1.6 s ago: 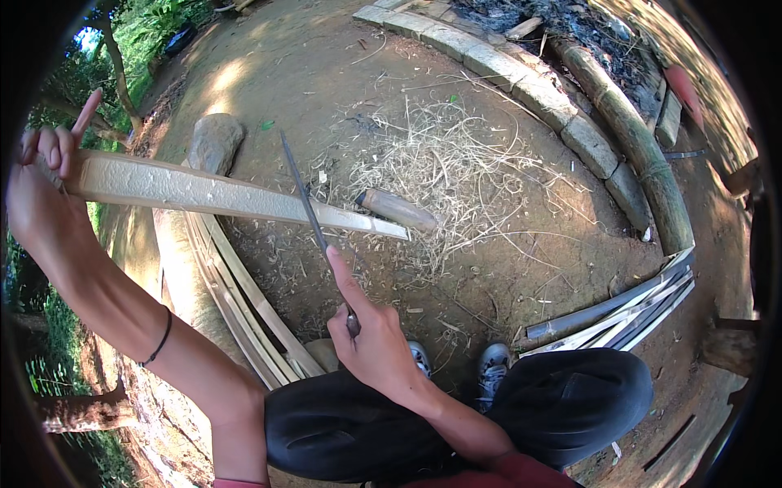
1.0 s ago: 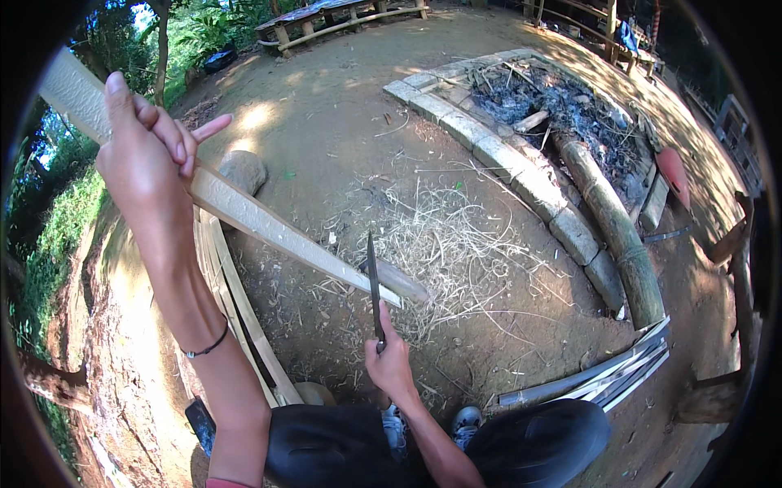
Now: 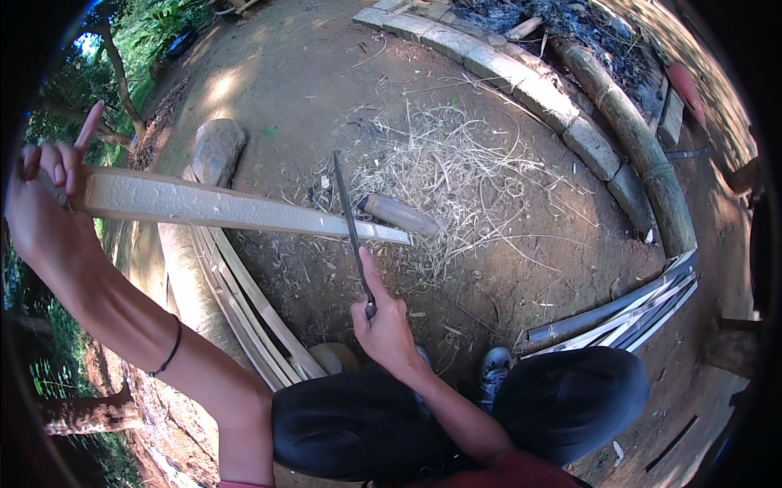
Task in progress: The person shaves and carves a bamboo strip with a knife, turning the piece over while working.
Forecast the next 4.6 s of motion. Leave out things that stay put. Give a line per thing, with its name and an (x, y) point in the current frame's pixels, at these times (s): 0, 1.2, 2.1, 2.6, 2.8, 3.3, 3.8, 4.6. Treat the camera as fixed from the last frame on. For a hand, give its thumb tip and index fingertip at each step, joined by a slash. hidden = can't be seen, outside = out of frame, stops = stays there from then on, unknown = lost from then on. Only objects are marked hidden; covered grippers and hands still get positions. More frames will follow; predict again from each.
long flat bamboo strip: (208, 205) (251, 192) (403, 132) (285, 77) (248, 106) (224, 127) (207, 100) (250, 149)
machete-style knife with wooden handle: (353, 238) (536, 255) (470, 284) (470, 284) (470, 284) (499, 258) (507, 248) (335, 187)
right hand: (363, 304)/(371, 250) (515, 275)/(534, 261) (441, 101)/(441, 90) (325, 125)/(314, 121) (304, 161)/(288, 148) (489, 275)/(509, 274) (496, 261)/(501, 262) (349, 268)/(365, 192)

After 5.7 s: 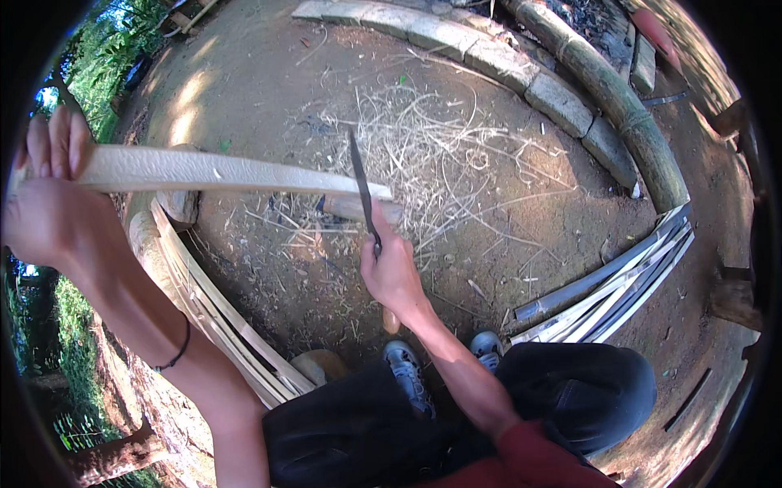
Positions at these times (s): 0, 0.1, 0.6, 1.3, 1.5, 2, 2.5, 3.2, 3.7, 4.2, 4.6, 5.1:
long flat bamboo strip: (195, 170) (198, 172) (215, 190) (186, 213) (191, 207) (190, 208) (176, 185) (188, 193) (185, 181) (178, 188) (164, 197) (167, 213)
machete-style knife with wooden handle: (367, 205) (350, 193) (326, 188) (314, 193) (361, 191) (353, 193) (350, 184) (331, 201) (317, 182) (370, 189) (373, 198) (332, 202)
right hand: (373, 243)/(377, 198) (361, 248)/(365, 194) (344, 261)/(349, 203) (325, 276)/(334, 209) (354, 264)/(360, 210) (351, 269)/(359, 214) (350, 267)/(362, 209) (342, 271)/(352, 218) (325, 276)/(338, 197) (361, 259)/(372, 202) (366, 259)/(375, 208) (342, 278)/(355, 206)

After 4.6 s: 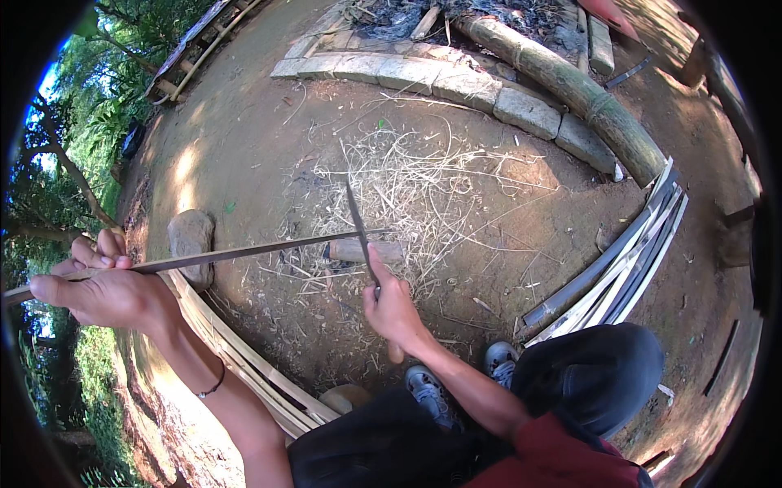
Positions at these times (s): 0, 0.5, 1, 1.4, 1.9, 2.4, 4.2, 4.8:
long flat bamboo strip: (195, 259) (200, 270) (202, 265) (205, 267) (184, 259) (189, 274) hidden (145, 280)
machete-style knife with wooden handle: (363, 240) (326, 248) (308, 245) (340, 242) (378, 250) (331, 257) (348, 244) (331, 245)
left hand: (42, 282)/(82, 269) (38, 302)/(85, 282) (37, 303)/(89, 285) (40, 297)/(87, 277) (37, 281)/(84, 271) (85, 288)/(85, 290) unknown
right hand: (369, 294)/(369, 248) (349, 312)/(349, 249) (342, 317)/(341, 256) (366, 302)/(367, 252) (381, 280)/(390, 238) (357, 308)/(356, 257) (360, 293)/(360, 248) (357, 293)/(349, 253)

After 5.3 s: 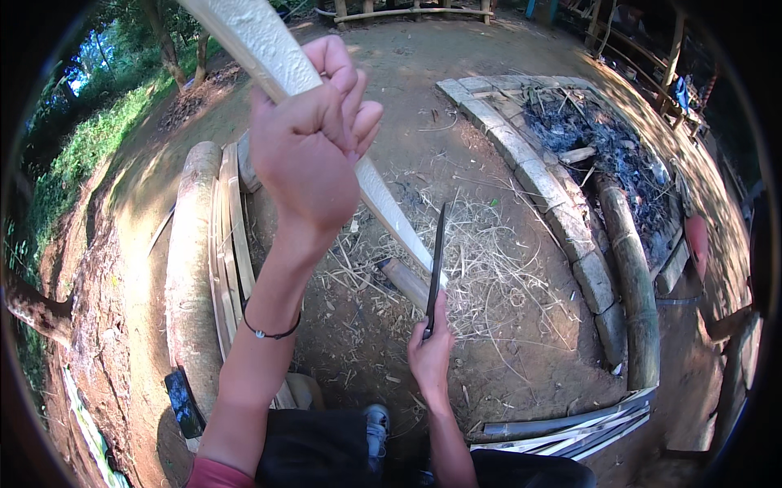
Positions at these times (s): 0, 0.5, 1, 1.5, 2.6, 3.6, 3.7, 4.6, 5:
long flat bamboo strip: (360, 174) (330, 165) (336, 174) (323, 176) (347, 178) (365, 205) (375, 215) (375, 219) (353, 214)
machete-style knife with wooden handle: (435, 278) (427, 274) (415, 261) (409, 270) (443, 301) (434, 273) (425, 268) stops
left hand: (342, 78)/(321, 117) (288, 113)/(274, 99) (286, 118)/(270, 99) (284, 123)/(267, 106) (292, 114)/(272, 102) (270, 129)/(256, 99) (267, 130)/(252, 98) (245, 102)/(236, 67) (221, 119)/(218, 88)
right hand: (430, 322)/(447, 290) (409, 327)/(430, 288) (398, 331)/(431, 286) (404, 337)/(433, 289) (423, 334)/(444, 302) (416, 326)/(440, 287) (412, 329)/(438, 286) (410, 340)/(442, 298) (407, 329)/(434, 295)

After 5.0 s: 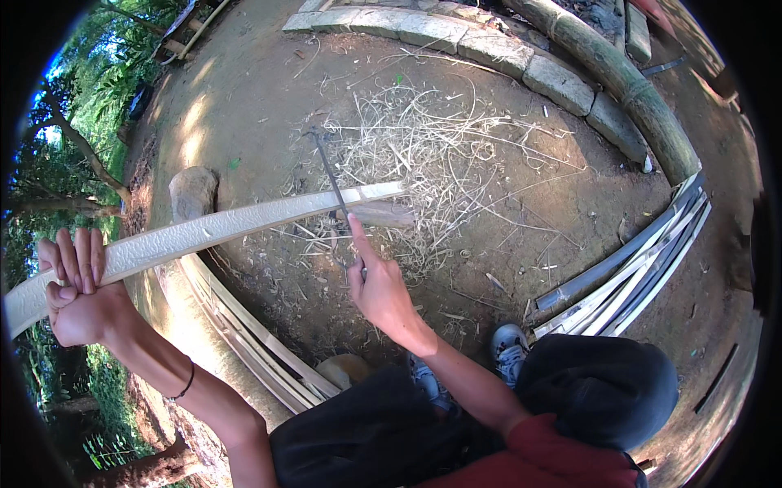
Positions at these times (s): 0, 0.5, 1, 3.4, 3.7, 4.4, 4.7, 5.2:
long flat bamboo strip: (195, 234) (200, 245) (204, 254) (192, 241) (193, 197) (219, 205) (212, 211) (208, 239)
machete-style knife with wooden handle: (340, 199) (325, 227) (314, 226) (333, 217) (324, 208) (295, 200) (348, 207) (314, 212)
right hand: (364, 267)/(364, 217) (345, 280)/(345, 227) (336, 290)/(334, 230) (353, 277)/(352, 225) (342, 274)/(343, 218) (324, 284)/(318, 211) (354, 264)/(358, 211) (331, 278)/(325, 220)

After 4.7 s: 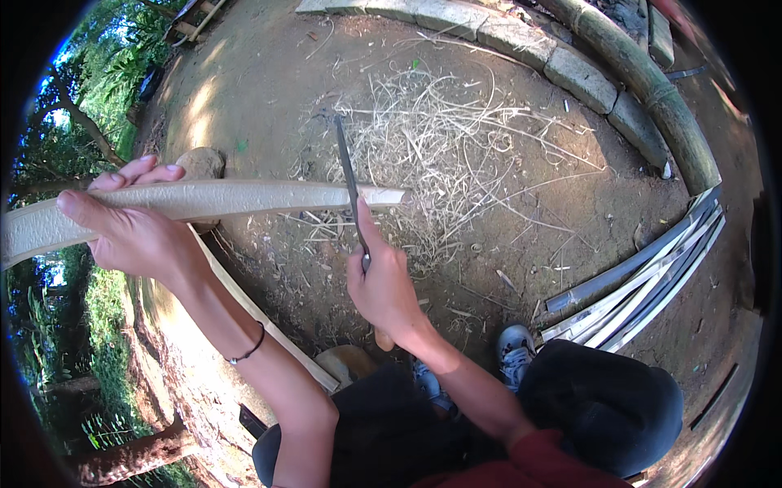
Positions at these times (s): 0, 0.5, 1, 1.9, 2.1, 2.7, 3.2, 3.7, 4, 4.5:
long flat bamboo strip: (202, 199) (199, 229) (217, 236) (207, 242) (201, 243) (199, 235) (211, 230) (213, 225) (197, 225) (199, 219)
machete-style knife with wooden handle: (353, 195) (316, 200) (316, 203) (328, 198) (354, 199) (350, 196) (332, 197) (315, 207) (365, 200) (372, 202)
left hand: (70, 209)/(121, 173) (75, 249)/(124, 209) (73, 266)/(122, 222) (76, 271)/(128, 229) (76, 270)/(124, 234) (73, 260)/(121, 225) (72, 257)/(122, 221) (73, 245)/(121, 214) (74, 237)/(122, 211) (72, 228)/(124, 211)
right hand: (357, 257)/(364, 200) (331, 272)/(327, 210) (340, 275)/(338, 211) (349, 265)/(350, 207) (369, 261)/(373, 213) (362, 260)/(365, 206) (351, 266)/(351, 208) (339, 277)/(343, 213) (380, 265)/(384, 218) (383, 263)/(389, 218)

